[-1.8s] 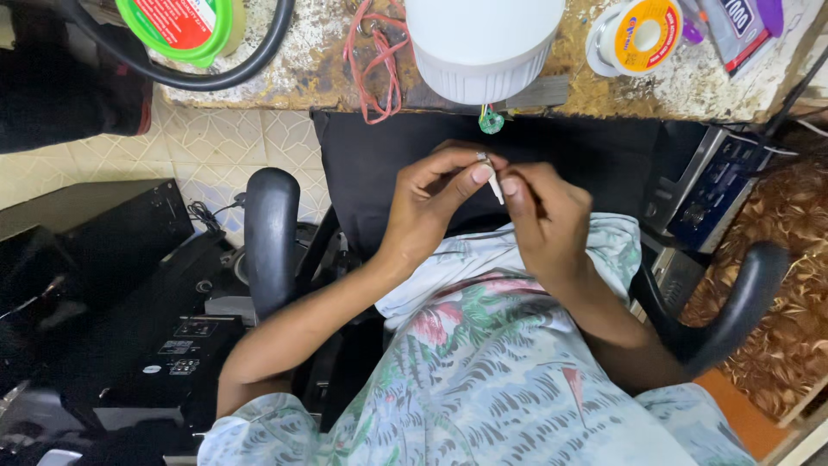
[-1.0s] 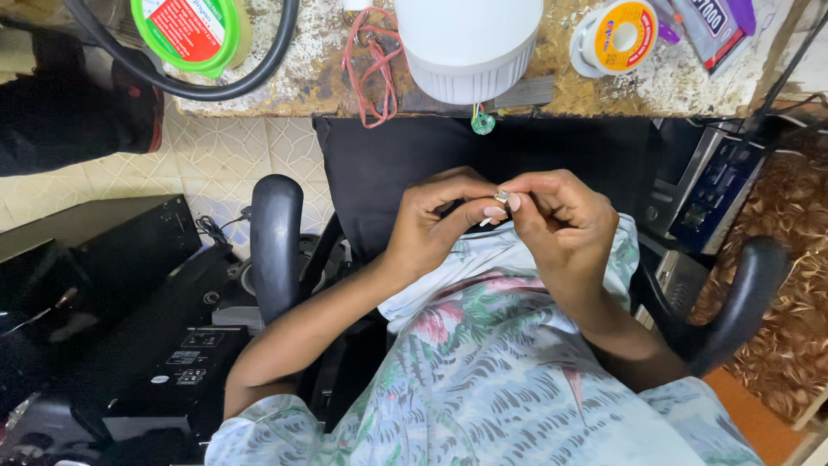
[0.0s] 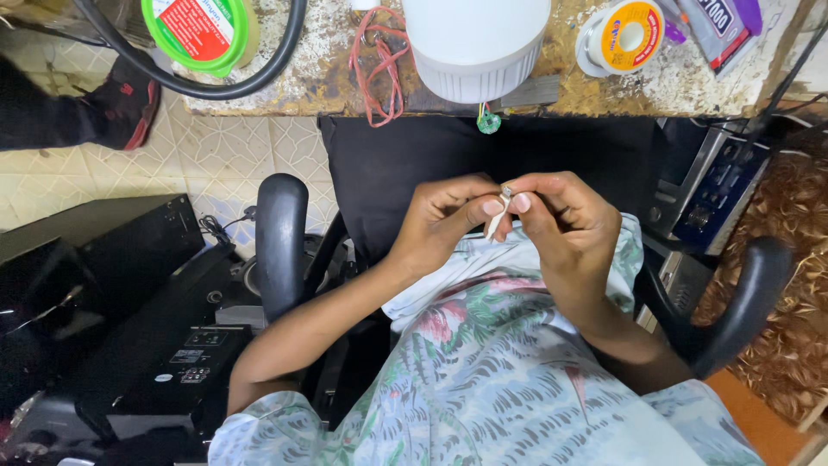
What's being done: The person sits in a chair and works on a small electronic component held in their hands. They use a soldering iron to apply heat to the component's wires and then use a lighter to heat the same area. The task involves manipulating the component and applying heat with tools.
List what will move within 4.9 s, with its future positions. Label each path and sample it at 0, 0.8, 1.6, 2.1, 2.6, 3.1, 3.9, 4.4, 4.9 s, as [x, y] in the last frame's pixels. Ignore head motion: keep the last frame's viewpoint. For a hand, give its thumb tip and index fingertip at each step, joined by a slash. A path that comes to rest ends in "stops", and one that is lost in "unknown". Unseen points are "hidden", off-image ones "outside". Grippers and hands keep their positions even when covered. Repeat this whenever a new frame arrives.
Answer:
short white cable stub with metal USB plug: [499, 211] [490, 202] hidden hidden hidden [475, 173] [513, 198] [495, 170] [487, 168]
left hand: [502, 203]/[517, 202] [511, 211]/[505, 187] [495, 195]/[488, 190] [497, 193]/[500, 187] [495, 193]/[499, 187] [488, 181]/[497, 162] [513, 196]/[514, 200] [495, 189]/[497, 178] [486, 180]/[487, 169]
right hand: [518, 195]/[508, 192] [520, 199]/[522, 189] [506, 185]/[503, 182] [498, 190]/[497, 185] [499, 188]/[496, 182] [518, 172]/[514, 164] [517, 192]/[519, 186] [517, 177]/[498, 171] [498, 184]/[486, 201]

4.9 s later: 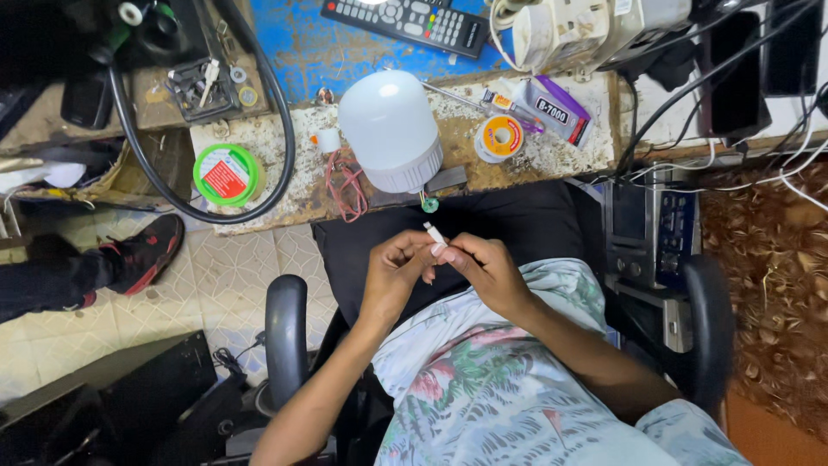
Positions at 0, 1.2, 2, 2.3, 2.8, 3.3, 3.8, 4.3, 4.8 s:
short white cable stub with metal USB plug: [436, 237] [455, 226] [447, 223] [443, 222] [445, 221] [443, 220] [444, 222] [447, 227] [446, 250]
left hand: [439, 247]/[439, 240] [409, 215]/[432, 216] [408, 217]/[430, 212] [409, 218]/[430, 213] [409, 218]/[432, 214] [426, 211]/[439, 216] [426, 212]/[439, 218] [436, 228]/[443, 219] [442, 244]/[447, 234]
right hand: [443, 244]/[440, 260] [456, 231]/[453, 256] [448, 227]/[448, 250] [442, 225]/[447, 250] [442, 227]/[451, 250] [440, 226]/[459, 250] [441, 226]/[453, 250] [444, 234]/[456, 248] [456, 232]/[450, 231]

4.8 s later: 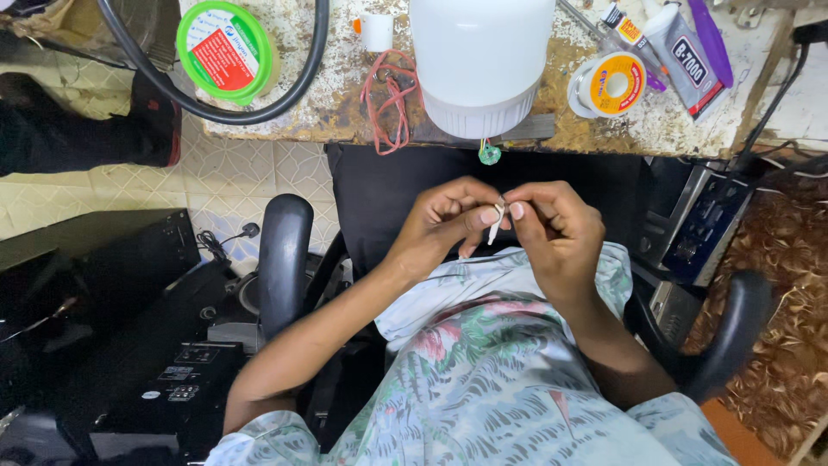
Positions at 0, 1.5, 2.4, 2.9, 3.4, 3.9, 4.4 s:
short white cable stub with metal USB plug: [497, 220] [495, 220] [498, 221] [499, 222] [498, 222] [494, 197] [505, 182]
left hand: [493, 212]/[502, 200] [494, 221]/[504, 207] [498, 224]/[505, 211] [498, 226]/[506, 213] [500, 222]/[506, 209] [497, 194]/[492, 184] [467, 166]/[489, 163]
right hand: [517, 203]/[509, 199] [520, 211]/[518, 209] [516, 215]/[515, 213] [515, 218]/[515, 214] [515, 210]/[511, 205] [489, 214]/[490, 213] [508, 189]/[495, 212]

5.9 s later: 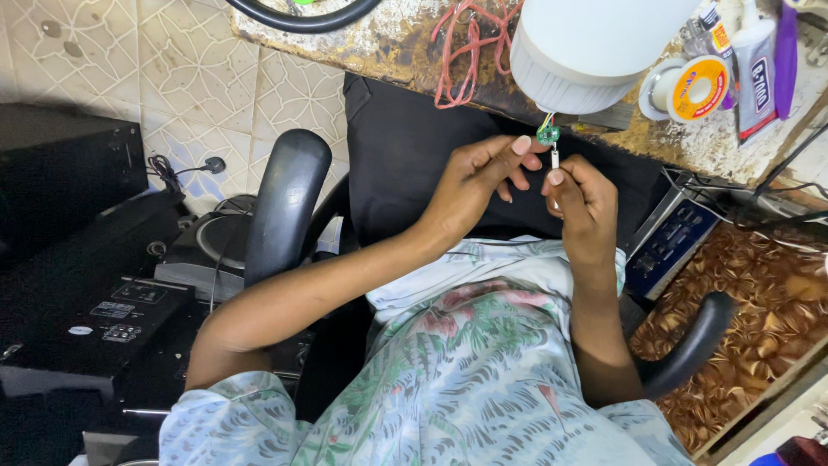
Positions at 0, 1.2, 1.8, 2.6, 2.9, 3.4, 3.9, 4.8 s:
short white cable stub with metal USB plug: [555, 163] [552, 163] [544, 184] [548, 187] [541, 181] [543, 175] [545, 186] [540, 192]
left hand: [524, 144]/[542, 151] [521, 143]/[543, 149] [536, 167]/[546, 160] [544, 171]/[565, 157] [540, 178]/[552, 165] [533, 177]/[547, 165] [536, 188]/[553, 175] [536, 193]/[553, 184]
right hand: [554, 169]/[543, 193] [547, 169]/[541, 193] [540, 194]/[533, 210] [544, 192]/[527, 211] [547, 192]/[525, 208] [592, 200]/[570, 156] [568, 195]/[566, 190] [565, 195]/[564, 190]

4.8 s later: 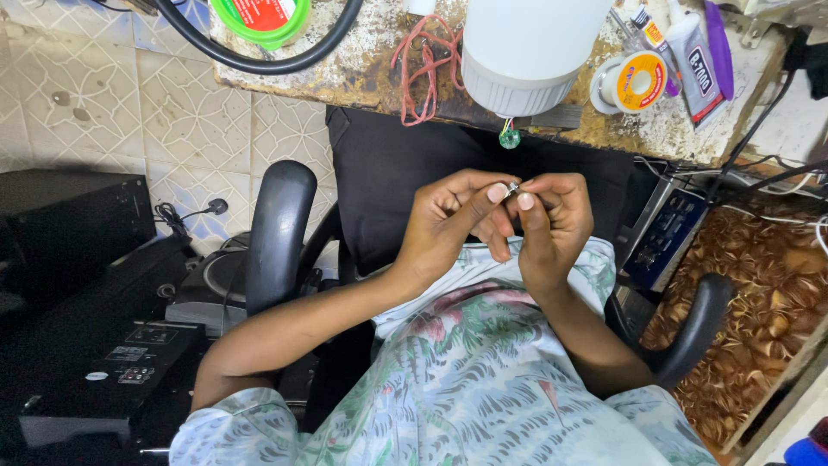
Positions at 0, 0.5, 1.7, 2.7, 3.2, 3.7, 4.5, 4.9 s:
short white cable stub with metal USB plug: [507, 190] [507, 190] [505, 189] [506, 194] [484, 204] [484, 201] [473, 193] [474, 189]
left hand: [499, 191]/[515, 181] [499, 194]/[513, 178] [497, 192]/[513, 178] [496, 195]/[512, 183] [506, 204]/[512, 182] [509, 202]/[512, 179] [499, 187]/[507, 193] [499, 188]/[506, 196]
right hand: [533, 191]/[532, 187] [532, 193]/[531, 188] [532, 195]/[532, 188] [529, 198]/[530, 191] [538, 195]/[537, 185] [527, 203]/[531, 194] [517, 198]/[517, 192] [521, 196]/[518, 189]

